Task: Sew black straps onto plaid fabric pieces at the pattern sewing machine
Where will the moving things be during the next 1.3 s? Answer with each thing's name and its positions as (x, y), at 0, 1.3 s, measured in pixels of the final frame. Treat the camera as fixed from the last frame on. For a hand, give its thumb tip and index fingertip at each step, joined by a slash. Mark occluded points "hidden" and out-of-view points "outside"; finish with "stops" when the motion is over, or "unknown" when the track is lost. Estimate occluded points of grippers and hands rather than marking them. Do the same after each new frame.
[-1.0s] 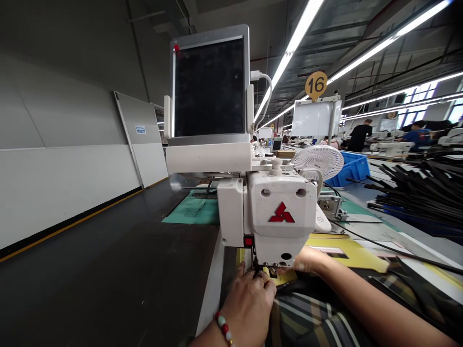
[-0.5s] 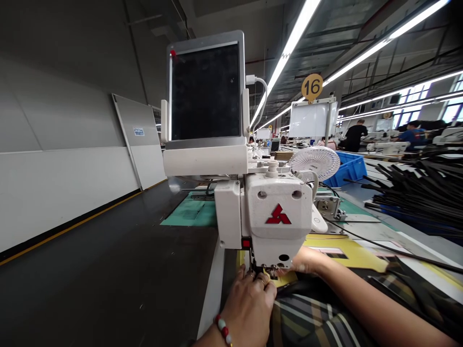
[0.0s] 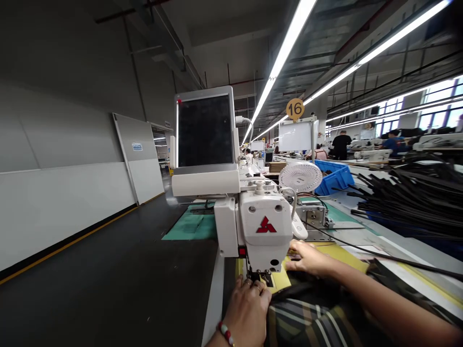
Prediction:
plaid fabric piece: (318, 318) (243, 341)
yellow sewing template: (322, 258) (218, 279)
left hand: (263, 307)/(276, 298) (229, 321)/(236, 308)
right hand: (287, 266)/(284, 260) (288, 312)/(294, 313)

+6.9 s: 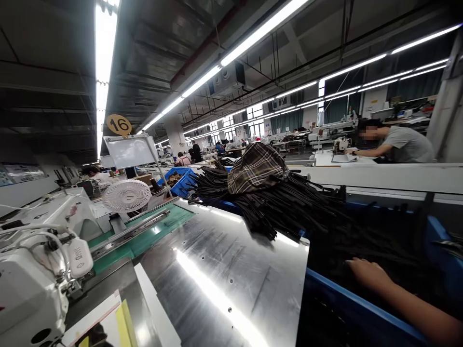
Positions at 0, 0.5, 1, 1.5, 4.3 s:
yellow sewing template: (109, 333) (109, 333) (109, 333) (109, 333) outside

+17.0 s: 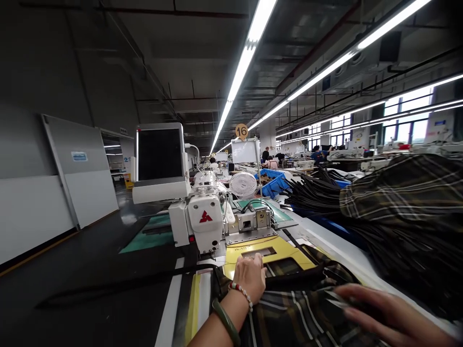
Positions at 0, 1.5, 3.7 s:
small thread snips: hidden (310, 255) (197, 335)
left hand: (264, 269)/(262, 267) (269, 291)/(267, 288) unknown

